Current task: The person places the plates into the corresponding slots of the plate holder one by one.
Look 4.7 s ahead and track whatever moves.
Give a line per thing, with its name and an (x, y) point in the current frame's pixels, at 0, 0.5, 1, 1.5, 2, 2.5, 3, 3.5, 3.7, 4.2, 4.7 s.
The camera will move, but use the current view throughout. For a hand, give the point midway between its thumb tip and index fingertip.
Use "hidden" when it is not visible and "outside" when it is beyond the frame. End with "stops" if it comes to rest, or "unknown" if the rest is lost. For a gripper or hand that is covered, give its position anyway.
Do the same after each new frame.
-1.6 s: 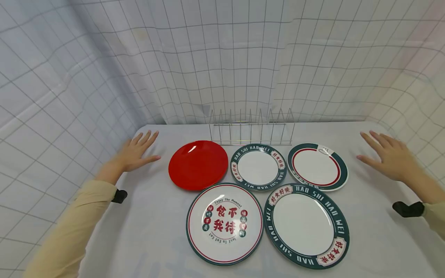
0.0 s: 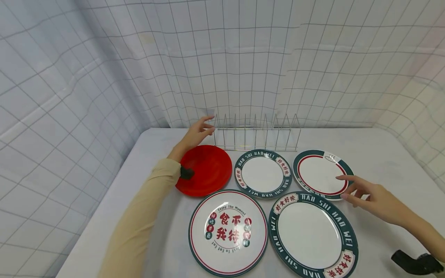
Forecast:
large white plate with lettered teal rim: (312, 236) (312, 236) (312, 236) (312, 236) (315, 238) (318, 239) (315, 233) (314, 231) (316, 229) (317, 222) (306, 190)
right hand: (331, 188) (330, 201) (324, 208) (318, 211) (321, 216) (325, 216) (322, 208) (322, 200) (322, 198) (328, 192) (319, 168)

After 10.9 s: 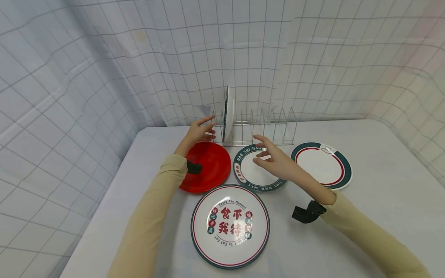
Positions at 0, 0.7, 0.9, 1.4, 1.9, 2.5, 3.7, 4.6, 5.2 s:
white plate with red Chinese characters: (230, 225) (230, 225) (230, 225) (230, 225) (230, 225) (230, 226) (237, 228) (244, 221) (248, 217)
right hand: (246, 147) (265, 175) (266, 183) (266, 198) (257, 203) (245, 205) (248, 212) (254, 200) (258, 195)

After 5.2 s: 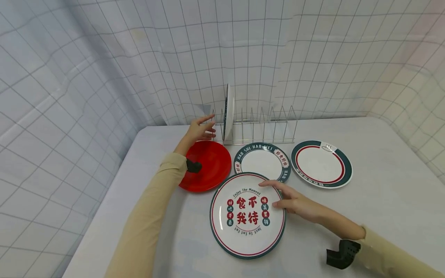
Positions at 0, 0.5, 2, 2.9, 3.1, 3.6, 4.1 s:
white plate with red Chinese characters: (248, 215) (256, 207) (271, 153) (261, 124) (259, 120) (253, 117) (246, 112)
right hand: (258, 193) (268, 189) (282, 143) (270, 114) (265, 111) (256, 107) (242, 102)

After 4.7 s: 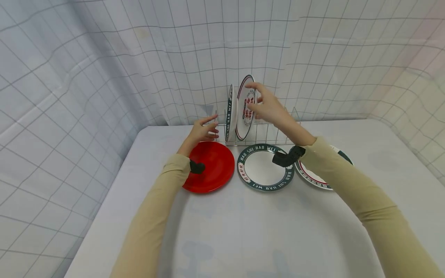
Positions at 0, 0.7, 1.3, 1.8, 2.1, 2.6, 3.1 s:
right hand: (239, 95) (234, 100) (231, 101) (230, 100) (233, 100) (243, 112) (278, 119)

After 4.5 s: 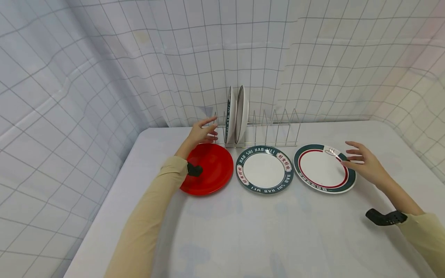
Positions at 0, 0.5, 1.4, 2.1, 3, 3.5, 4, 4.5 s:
teal-rimmed plate with red ring: (325, 168) (325, 168) (326, 170) (326, 172) (326, 176) (327, 177) (327, 177) (332, 169)
right hand: (336, 151) (337, 157) (333, 165) (332, 171) (334, 169) (334, 167) (337, 168) (342, 162)

